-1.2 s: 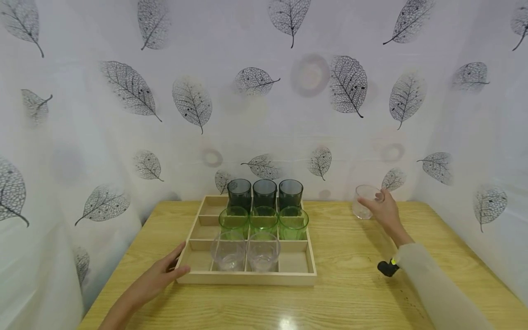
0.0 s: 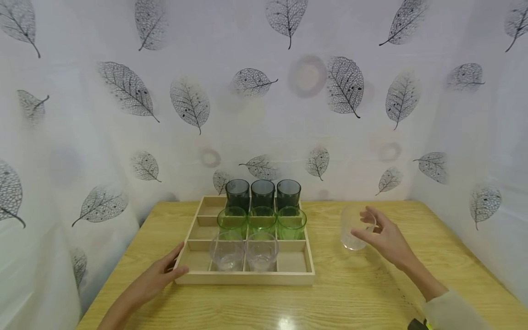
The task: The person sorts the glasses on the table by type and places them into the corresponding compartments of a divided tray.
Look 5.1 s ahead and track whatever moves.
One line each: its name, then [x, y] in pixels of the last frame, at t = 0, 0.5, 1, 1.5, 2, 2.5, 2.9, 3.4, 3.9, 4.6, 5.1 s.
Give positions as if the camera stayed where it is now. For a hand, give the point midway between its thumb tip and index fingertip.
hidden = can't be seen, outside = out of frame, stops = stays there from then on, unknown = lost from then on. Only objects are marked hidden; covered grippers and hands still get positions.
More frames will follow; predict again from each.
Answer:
clear glass: [356, 227] [354, 243] [344, 258] [331, 265] [318, 261] [303, 242] [298, 235] [297, 239] [293, 251] stops
right hand: [360, 217] [356, 232] [344, 247] [331, 252] [318, 247] [305, 232] [301, 226] [299, 229] [298, 242] [305, 238] [321, 224]

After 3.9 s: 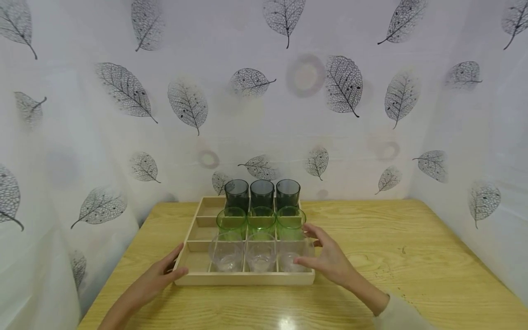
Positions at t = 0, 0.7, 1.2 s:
right hand: [297, 242] [304, 238] [321, 224]

